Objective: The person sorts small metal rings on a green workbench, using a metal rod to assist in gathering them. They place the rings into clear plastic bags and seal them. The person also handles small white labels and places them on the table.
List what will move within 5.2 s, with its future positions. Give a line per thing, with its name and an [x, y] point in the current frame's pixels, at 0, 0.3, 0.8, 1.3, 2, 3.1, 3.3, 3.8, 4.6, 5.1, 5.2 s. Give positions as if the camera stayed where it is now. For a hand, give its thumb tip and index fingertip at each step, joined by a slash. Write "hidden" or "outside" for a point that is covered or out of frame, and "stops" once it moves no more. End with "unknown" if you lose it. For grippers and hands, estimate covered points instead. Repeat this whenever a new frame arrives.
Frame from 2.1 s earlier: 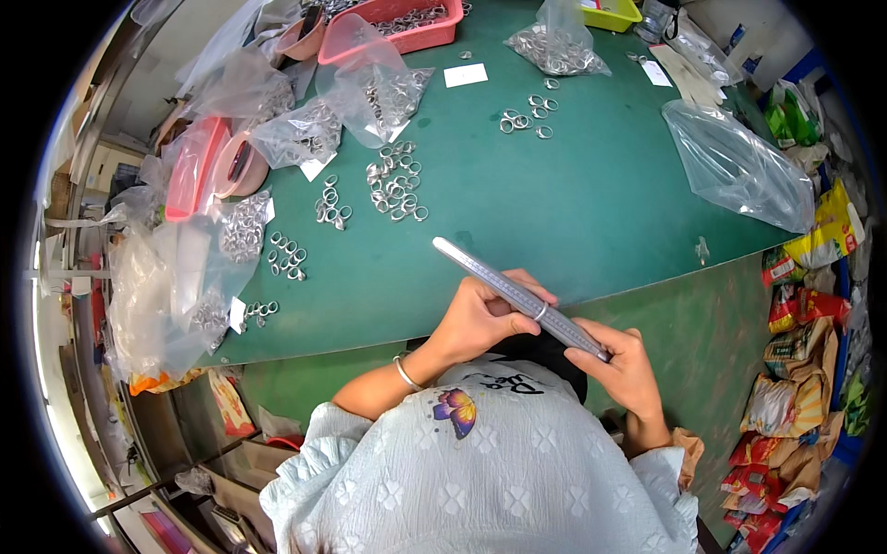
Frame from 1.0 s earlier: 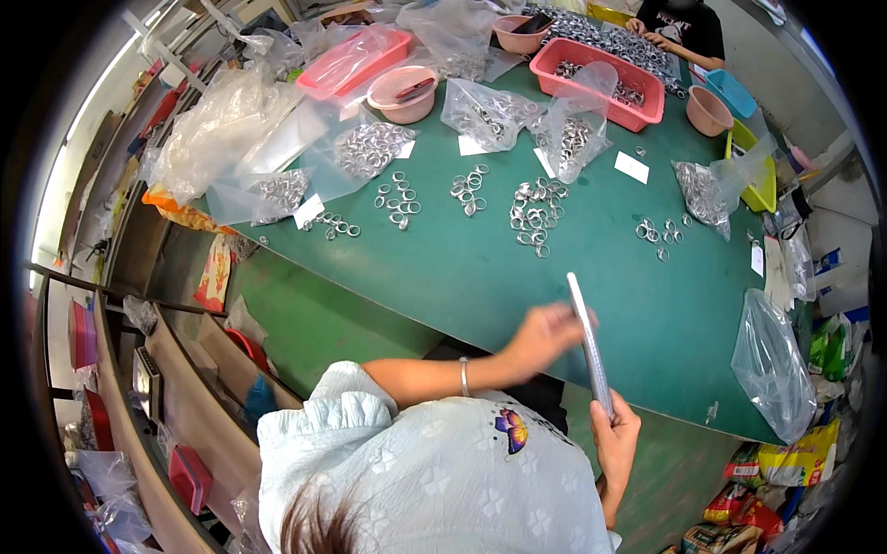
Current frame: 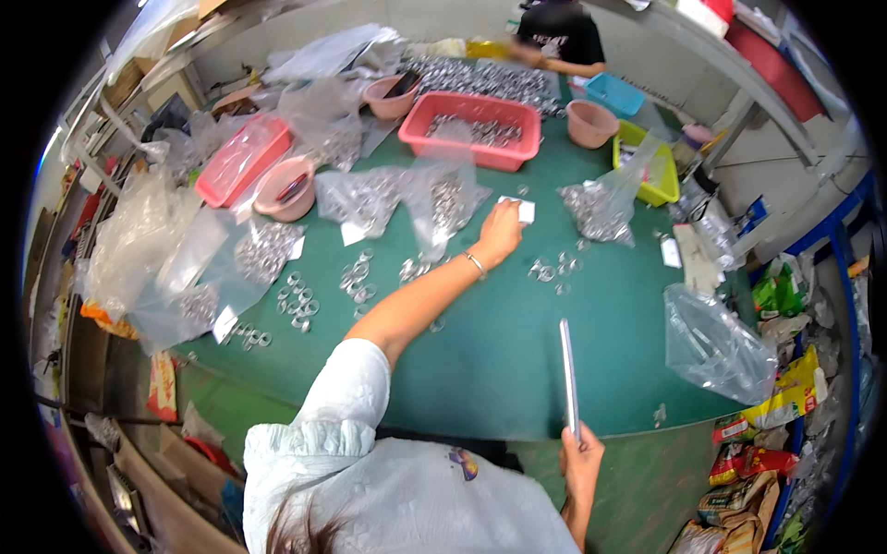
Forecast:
tapered metal ring-sizing rod: [571, 384] [584, 386] [569, 381] [538, 419] [531, 433] [515, 437] [514, 435] [511, 431] [510, 429] [497, 430] [494, 430]
silver ring: [523, 190] [514, 179] [538, 302] [539, 419] [542, 442] [528, 456] [526, 454] [521, 446] [517, 445] [504, 449] [502, 451]
left hand: [522, 227]/[518, 210] [524, 197]/[521, 187] [534, 308]/[538, 298] [531, 430]/[546, 410] [531, 453]/[547, 437] [514, 469]/[535, 450] [515, 467]/[533, 447] [510, 458]/[528, 441] [509, 464]/[525, 437] [491, 467]/[518, 437] [485, 469]/[513, 441]
right hand: [565, 429]/[563, 424] [575, 432]/[574, 423] [561, 438]/[561, 421] [544, 472]/[554, 452] [539, 488]/[552, 463] [523, 495]/[530, 467] [522, 495]/[529, 466] [518, 485]/[534, 456] [516, 483]/[533, 455] [510, 488]/[519, 459] [510, 490]/[516, 462]

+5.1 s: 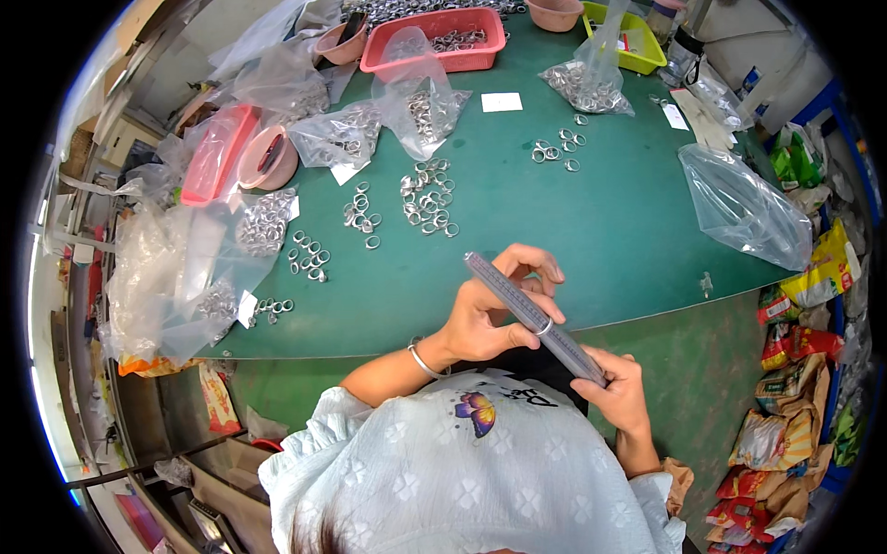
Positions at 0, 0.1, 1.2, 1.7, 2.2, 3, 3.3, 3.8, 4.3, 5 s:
tapered metal ring-sizing rod: [536, 319] [534, 320] [530, 305] [578, 262] [605, 247] [642, 202] [621, 232] stops
silver ring: [545, 328] [543, 331] [430, 224] [359, 303] hidden hidden hidden hidden hidden hidden
small bunch of silver rings: [273, 309] [273, 309] [273, 309] [273, 309] [273, 309] [273, 309] [273, 309] [270, 316] [276, 317] [274, 284]
left hand: [537, 356]/[559, 317] [530, 361]/[554, 323] [434, 234]/[448, 216] [369, 303]/[355, 291] [306, 310]/[280, 309] [276, 313]/[256, 315] [263, 314]/[249, 310] [270, 315]/[262, 302] [192, 354]/[186, 362] [257, 346]/[265, 339]
right hand: [567, 385]/[570, 350] [568, 388]/[567, 354] [565, 359]/[571, 335] [602, 309]/[597, 302] [622, 289]/[619, 289] [659, 230]/[676, 225] [501, 253]/[498, 219] [292, 334]/[260, 293] [285, 318]/[283, 308] [275, 282]/[279, 286]

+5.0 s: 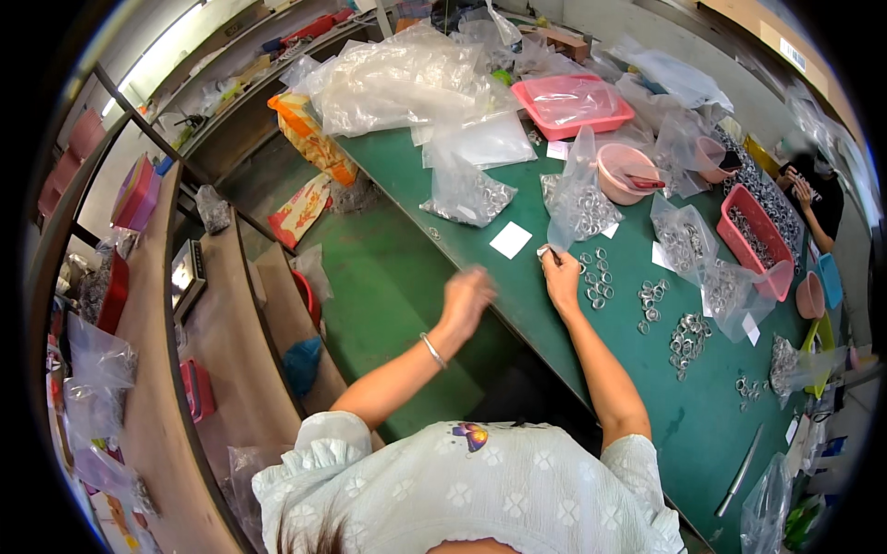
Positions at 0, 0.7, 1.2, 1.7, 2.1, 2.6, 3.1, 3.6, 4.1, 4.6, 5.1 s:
small bunch of silver rings: [550, 255] [523, 293] [511, 308] [507, 300] [442, 212] [461, 181] hidden hidden hidden hidden hidden
white paper label: [510, 240] [510, 240] [510, 240] [510, 240] [510, 240] [510, 240] [504, 240] [470, 151] [460, 195] [513, 242] [522, 234]
left hand: [476, 267]/[483, 269] [526, 281]/[539, 279] [513, 290]/[523, 283] [502, 277]/[516, 278] [439, 184]/[453, 180] [466, 150]/[461, 148] [432, 178]/[408, 161] [440, 185]/[427, 166] [425, 179]/[419, 164] [442, 149]/[431, 148] [431, 149]/[416, 133]
right hand: [545, 250]/[541, 255] [525, 293]/[523, 284] [551, 292]/[556, 278] [513, 235]/[516, 228] [472, 164]/[483, 162] [505, 158]/[502, 152] [502, 243]/[525, 222] [478, 148]/[469, 150] [459, 188]/[472, 180] [521, 238]/[524, 236] [508, 266]/[530, 238]

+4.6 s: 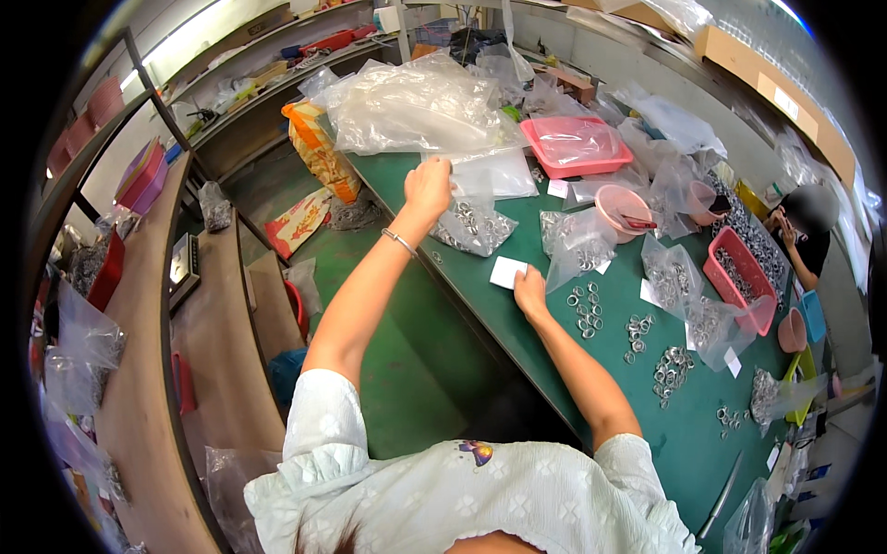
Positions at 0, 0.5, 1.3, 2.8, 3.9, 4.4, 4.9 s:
bunch of silver rings: [585, 309] [585, 309] [585, 309] [585, 309] [580, 304] [567, 308] [565, 334]
clear plastic bag of rings: [578, 242] [578, 242] [578, 242] [578, 242] [578, 220] [570, 245] [570, 245]
left hand: [454, 178]/[444, 176] [447, 177]/[435, 160] [581, 387]/[591, 375] [546, 272]/[529, 275] [585, 183]/[579, 179] [580, 255]/[584, 242] [535, 391]/[542, 393]
right hand: [517, 270]/[519, 268] [504, 294]/[526, 270] [552, 530]/[560, 531] [601, 393]/[613, 369] [555, 335]/[588, 290] [551, 317]/[559, 307] [554, 339]/[560, 334]

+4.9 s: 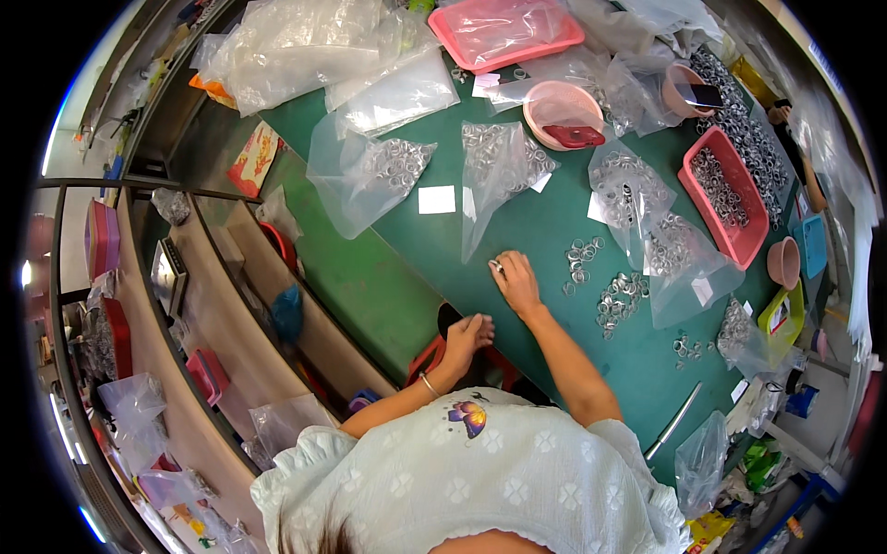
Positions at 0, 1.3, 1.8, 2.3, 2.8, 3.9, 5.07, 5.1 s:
bunch of silver rings: [499, 267] [513, 338] [499, 349] [494, 308] [488, 266] [492, 180] hidden hidden
left hand: [478, 320]/[487, 319] [517, 312]/[534, 315] [496, 325]/[509, 327] [494, 286]/[506, 281] [489, 243]/[496, 233] [486, 157]/[493, 150] [861, 317]/[872, 324] unknown
right hand: [492, 268]/[497, 263] [504, 339]/[506, 330] [513, 319]/[516, 301] [500, 219]/[519, 205] [504, 167]/[517, 175] [542, 197]/[549, 194] unknown

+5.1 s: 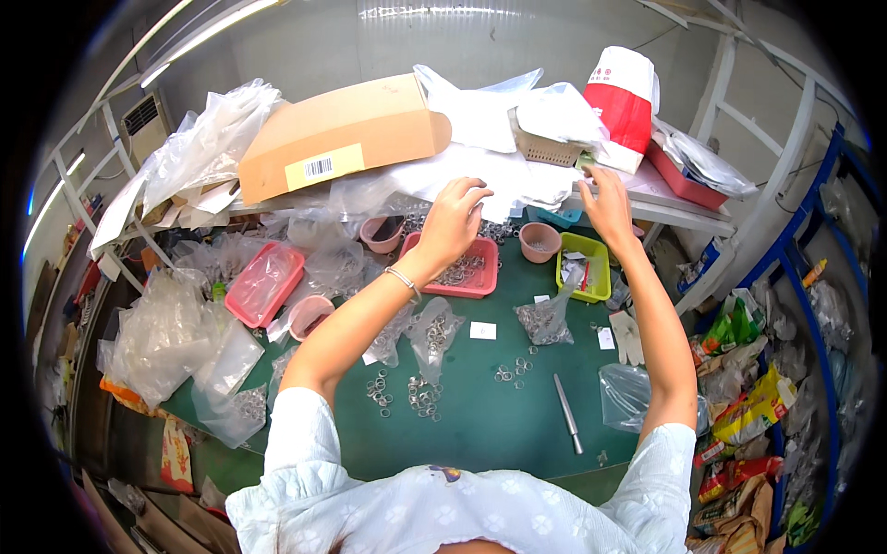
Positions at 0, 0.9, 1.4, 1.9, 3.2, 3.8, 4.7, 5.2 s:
clear plastic bag of rings: [237, 410] [237, 410] [237, 410] [237, 410] [237, 410] [237, 410] [229, 410] [320, 473]
small empty clear plastic bag: hidden hidden [521, 90] [530, 61] [328, 469] [253, 480] [237, 475] [289, 443]
left hand: [480, 208]/[489, 193] [519, 108]/[514, 107] [518, 103]/[508, 95] [493, 57]/[485, 63] [319, 478]/[316, 470] [242, 491]/[238, 481] [229, 484]/[225, 477] [282, 434]/[280, 429]
right hand: [582, 185]/[586, 168] [537, 131]/[547, 108] [533, 126]/[539, 106] [541, 117]/[548, 104] [321, 459]/[322, 458] [280, 470]/[283, 458] [243, 383]/[243, 384] [315, 453]/[307, 444]

